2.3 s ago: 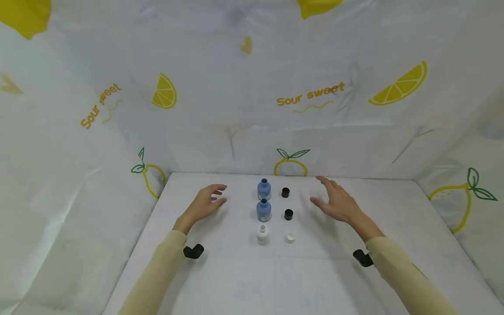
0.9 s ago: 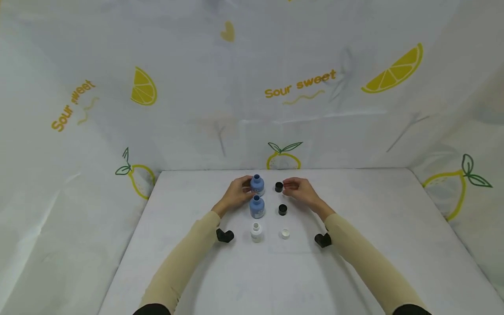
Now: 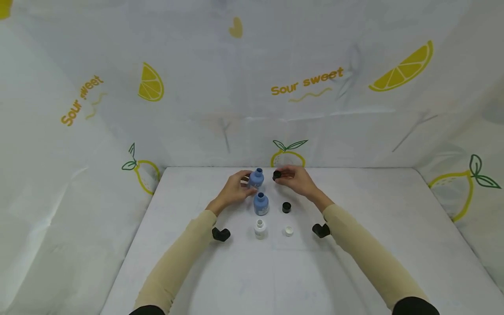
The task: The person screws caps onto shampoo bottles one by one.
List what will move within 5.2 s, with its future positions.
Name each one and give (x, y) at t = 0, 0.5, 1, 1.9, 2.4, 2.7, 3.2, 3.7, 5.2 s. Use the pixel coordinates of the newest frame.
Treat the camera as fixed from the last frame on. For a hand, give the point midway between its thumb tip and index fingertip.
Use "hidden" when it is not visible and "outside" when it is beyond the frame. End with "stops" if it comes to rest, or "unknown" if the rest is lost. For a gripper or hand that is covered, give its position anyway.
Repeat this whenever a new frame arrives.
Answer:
black bottle cap: (277, 175) (270, 173) (268, 172) stops
right hand: (283, 177) (275, 175) (273, 172) stops

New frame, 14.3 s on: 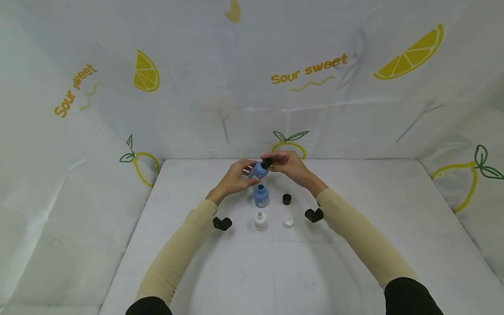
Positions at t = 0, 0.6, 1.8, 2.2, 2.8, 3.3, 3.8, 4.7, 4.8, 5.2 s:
left hand: (264, 173) (264, 173) (264, 172) (265, 172) (263, 174) (263, 177) (261, 177) (263, 197) stops
right hand: (271, 163) (271, 163) (271, 164) (271, 163) (279, 160) (285, 163) (288, 164) (293, 184) (294, 187) (295, 198)

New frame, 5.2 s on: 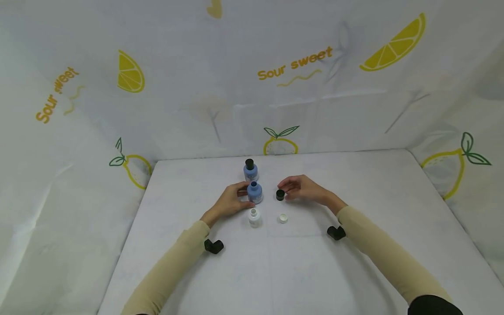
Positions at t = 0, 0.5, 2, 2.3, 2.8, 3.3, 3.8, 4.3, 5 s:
black bottle cap: (280, 194) (280, 195) (268, 177) (266, 176) (262, 177) stops
right hand: (288, 193) (286, 195) (271, 178) (270, 176) (266, 178) (266, 178) (264, 180) (265, 179) (264, 175)

